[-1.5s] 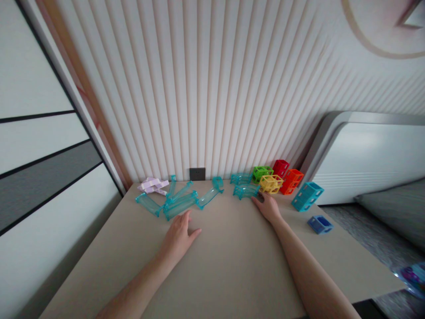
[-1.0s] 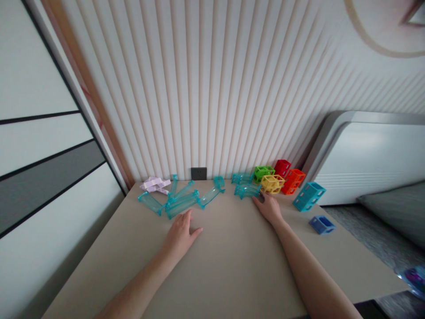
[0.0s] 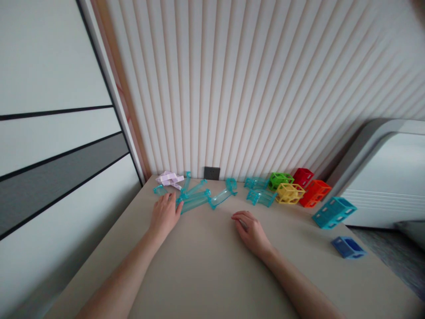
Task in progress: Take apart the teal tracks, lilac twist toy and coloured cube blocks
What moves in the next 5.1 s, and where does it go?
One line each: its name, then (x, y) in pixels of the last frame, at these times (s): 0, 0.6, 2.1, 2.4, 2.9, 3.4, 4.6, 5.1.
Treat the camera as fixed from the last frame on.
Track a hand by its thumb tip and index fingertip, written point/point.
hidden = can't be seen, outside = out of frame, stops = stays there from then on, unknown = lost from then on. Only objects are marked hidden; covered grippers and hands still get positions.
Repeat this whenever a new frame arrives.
wavy translucent teal track: (166, 193) (166, 194) (171, 197) (215, 221) (225, 222) (226, 221) (201, 196) (198, 194)
left hand: (180, 201)/(175, 194) (174, 204)/(176, 204) (173, 201)/(180, 187) (191, 220)/(200, 213) (198, 231)/(213, 229) (215, 239)/(217, 219) (198, 207)/(203, 206) (197, 204)/(198, 205)
right hand: (238, 221)/(231, 220) (238, 221)/(231, 221) (236, 220)/(230, 219) (238, 218)/(234, 206) (246, 215)/(237, 206) (246, 212)/(238, 205) (230, 202)/(226, 201) (232, 201)/(229, 200)

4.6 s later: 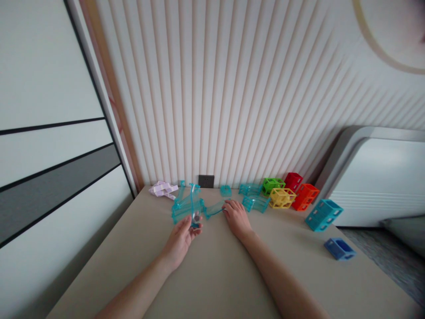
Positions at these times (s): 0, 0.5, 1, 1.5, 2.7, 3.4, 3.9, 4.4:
wavy translucent teal track: (195, 206) (192, 203) (192, 204) (191, 205) (201, 223) (203, 221) (207, 226) (199, 222)
wavy translucent teal track: (216, 209) (216, 208) (215, 209) (216, 210) (217, 225) (218, 224) (218, 227) (231, 211)
left hand: (193, 217)/(198, 216) (191, 215)/(193, 215) (193, 214)/(195, 215) (192, 213)/(192, 216) (210, 234)/(208, 229) (205, 227)/(204, 237) (207, 230)/(207, 219) (199, 222)/(204, 223)
right hand: (225, 210)/(221, 209) (226, 209)/(223, 208) (226, 209)/(223, 208) (226, 210)/(221, 210) (219, 225)/(220, 219) (218, 224)/(219, 219) (218, 226)/(216, 226) (228, 219)/(231, 205)

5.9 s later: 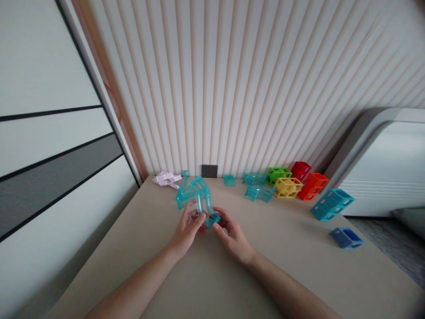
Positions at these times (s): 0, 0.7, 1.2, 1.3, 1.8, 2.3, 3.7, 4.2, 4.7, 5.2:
wavy translucent teal track: (202, 204) (199, 206) (210, 208) (210, 207) (210, 207) (211, 207) (215, 210) (263, 212) (268, 215) (270, 214)
wavy translucent teal track: (208, 202) (203, 201) (210, 201) (210, 201) (211, 201) (211, 200) (215, 203) (263, 206) (268, 209) (270, 208)
left hand: (205, 212)/(199, 201) (209, 218)/(204, 206) (188, 199)/(189, 194) (190, 200)/(191, 196) (194, 203)/(191, 197) (194, 203)/(191, 197) (199, 210)/(194, 197) (251, 214)/(246, 200) (253, 221)/(250, 201) (194, 205)/(199, 198)
right hand: (213, 224)/(212, 210) (218, 218)/(214, 204) (230, 207)/(227, 196) (229, 207)/(226, 196) (231, 206)/(229, 193) (231, 207)/(229, 193) (236, 212)/(233, 195) (279, 217)/(277, 202) (284, 218)/(283, 201) (234, 237)/(225, 239)

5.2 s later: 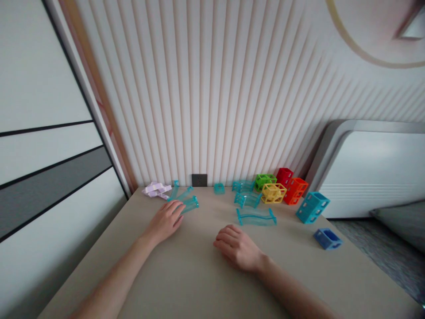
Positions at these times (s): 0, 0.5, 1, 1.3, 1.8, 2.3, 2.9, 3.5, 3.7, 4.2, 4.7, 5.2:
stacked straight teal tracks: (185, 206) (186, 207) (193, 211) (193, 212) (192, 213) (195, 218) (198, 229) (197, 229) (198, 229) (197, 231) (199, 229) (200, 228)
straight translucent teal track: (182, 196) (184, 195) (188, 199) (190, 199) (189, 202) (191, 204) (199, 210) (187, 204) stops
left hand: (182, 215)/(188, 208) (178, 214)/(182, 206) (182, 217)/(188, 209) (182, 216)/(187, 206) (183, 215)/(183, 208) (183, 215)/(185, 209) (189, 218)/(193, 214) (177, 216)/(183, 209) (176, 217)/(183, 210) (190, 230)/(192, 218) (190, 235)/(194, 222) (191, 233)/(193, 221)
right hand: (220, 245)/(212, 248) (207, 243)/(198, 240) (207, 243)/(198, 239) (207, 243)/(198, 239) (207, 243)/(197, 239) (212, 231)/(203, 226) (208, 228)/(203, 221) (207, 229)/(201, 221) (208, 229)/(203, 221) (208, 228)/(202, 223) (209, 230)/(203, 223) (212, 230)/(206, 221)

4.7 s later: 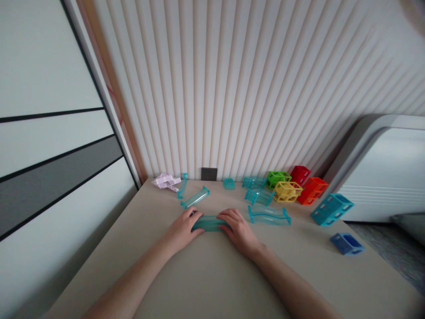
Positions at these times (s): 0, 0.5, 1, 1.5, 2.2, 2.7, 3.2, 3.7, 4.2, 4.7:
left hand: (200, 229)/(204, 216) (201, 227)/(203, 215) (200, 227)/(202, 211) (203, 226)/(202, 209) (202, 228)/(203, 211) (197, 222)/(198, 206) (195, 222)/(190, 218) (195, 221)/(190, 223) (194, 220)/(190, 222) (178, 209)/(187, 200)
right hand: (220, 225)/(214, 218) (223, 226)/(217, 216) (224, 222)/(218, 215) (225, 221)/(219, 214) (225, 223)/(220, 207) (227, 223)/(223, 205) stops

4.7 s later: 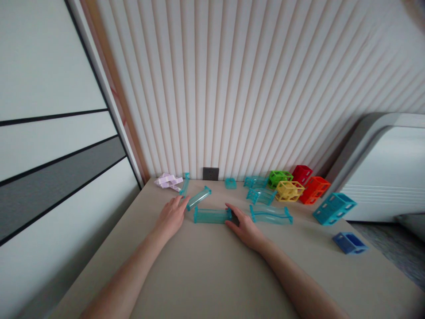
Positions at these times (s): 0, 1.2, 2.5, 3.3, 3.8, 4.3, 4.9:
straight translucent teal track: (199, 198) (212, 208) (212, 213) stops
left hand: (180, 208)/(189, 199) (193, 210)/(199, 203) (198, 221)/(197, 199) (198, 221)/(198, 203) stops

